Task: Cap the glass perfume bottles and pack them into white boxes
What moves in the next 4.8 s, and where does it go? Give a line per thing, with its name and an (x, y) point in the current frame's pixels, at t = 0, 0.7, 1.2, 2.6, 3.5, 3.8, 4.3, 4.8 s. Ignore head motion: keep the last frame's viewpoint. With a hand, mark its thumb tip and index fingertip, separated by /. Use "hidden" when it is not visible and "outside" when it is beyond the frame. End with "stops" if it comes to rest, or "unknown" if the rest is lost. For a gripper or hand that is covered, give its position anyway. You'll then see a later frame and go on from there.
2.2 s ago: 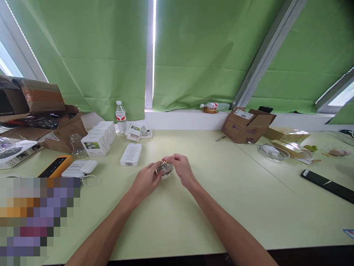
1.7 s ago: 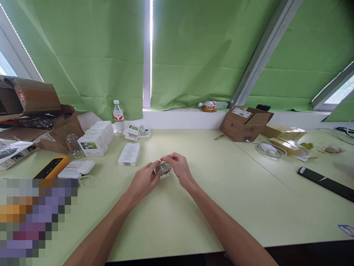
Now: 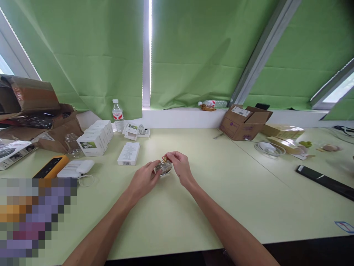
gold perfume cap: hidden (180, 160) (178, 157) (167, 157) (164, 159) stops
right hand: (168, 153)/(166, 159) (180, 154)/(180, 153) (177, 158)/(176, 154) (167, 158)/(163, 155) (166, 157)/(164, 155) stops

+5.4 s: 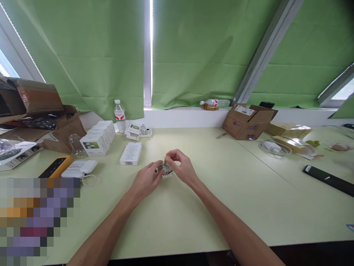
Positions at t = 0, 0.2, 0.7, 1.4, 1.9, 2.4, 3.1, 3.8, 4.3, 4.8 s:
round glass perfume bottle: (165, 169) (165, 168) (165, 168) (171, 161) (182, 152) (182, 152) (181, 152) (175, 154) (170, 156) (166, 158)
gold perfume cap: (166, 161) (167, 158) (168, 159) (176, 153) (191, 145) (194, 145) (193, 146) (185, 148) (179, 155) (177, 158)
white perfume box: (131, 153) (131, 153) (133, 151) (150, 154) (160, 160) (162, 163) (164, 164) (160, 161) (156, 159) (156, 161)
left hand: (163, 171)/(166, 165) (163, 170)/(163, 161) (142, 161)/(130, 151) (144, 167)/(142, 147) (150, 175)/(152, 154) (150, 178)/(154, 156) (152, 178)/(155, 157) (157, 169)/(152, 153) (156, 166)/(153, 154) (156, 168)/(154, 155)
right hand: (168, 158)/(167, 158) (166, 162)/(166, 165) (166, 166)/(171, 169) (173, 161)/(177, 162) (185, 151)/(186, 150) (186, 149)/(186, 149) (185, 149)/(185, 150) (177, 156)/(178, 152) (174, 161)/(174, 153) (171, 165)/(171, 156)

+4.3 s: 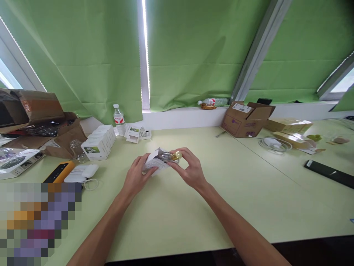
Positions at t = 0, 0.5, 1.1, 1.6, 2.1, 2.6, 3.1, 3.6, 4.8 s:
round glass perfume bottle: (168, 157) (164, 159) (163, 161) (162, 162) (162, 162) (161, 163) (159, 165) stops
gold perfume cap: (176, 156) (174, 158) (173, 161) (172, 161) (171, 162) (170, 163) (167, 164) (164, 165) (162, 166)
right hand: (171, 162)/(171, 154) (169, 166)/(168, 157) (169, 168)/(168, 160) (168, 169)/(167, 161) (168, 169)/(166, 161) (169, 167)/(164, 161) (172, 162)/(167, 171) (169, 163)/(173, 178) (167, 165)/(164, 165)

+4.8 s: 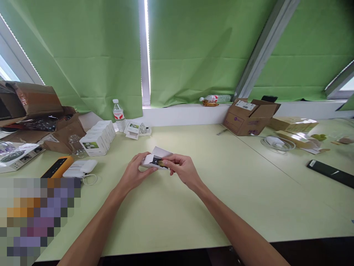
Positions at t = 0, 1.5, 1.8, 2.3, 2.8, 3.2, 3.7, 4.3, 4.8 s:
gold perfume cap: (161, 163) hidden hidden hidden (157, 172) (158, 165) hidden hidden hidden
white perfume box: (154, 161) (156, 162) (156, 162) (156, 164) (156, 172) (157, 165) stops
left hand: (155, 168)/(152, 155) (157, 170)/(154, 157) (158, 172)/(154, 157) (158, 173)/(156, 159) (156, 169)/(161, 164) (149, 163)/(158, 159) (147, 157)/(154, 157) (154, 161)/(157, 157) (153, 160)/(157, 156)
right hand: (166, 161)/(163, 162) (162, 165)/(165, 168) (159, 166)/(171, 173) (157, 168)/(172, 177) (160, 167)/(169, 174) (168, 159)/(166, 167) (165, 161)/(161, 159) (166, 160)/(167, 154) (165, 159)/(163, 161)

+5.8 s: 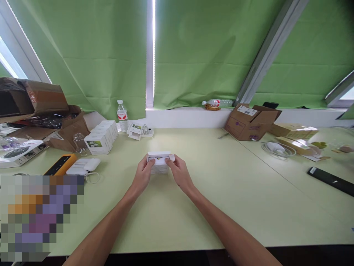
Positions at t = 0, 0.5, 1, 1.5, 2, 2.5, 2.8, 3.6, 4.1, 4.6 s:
left hand: (155, 159)/(158, 157) (154, 161)/(149, 155) (153, 161)/(152, 157) (154, 159)/(153, 153) (147, 154)/(151, 153) (150, 155)/(152, 153) stops
right hand: (168, 159)/(166, 163) (168, 159)/(166, 164) (168, 159)/(167, 164) (167, 159)/(165, 163) (174, 154)/(161, 158) (170, 157)/(163, 158) stops

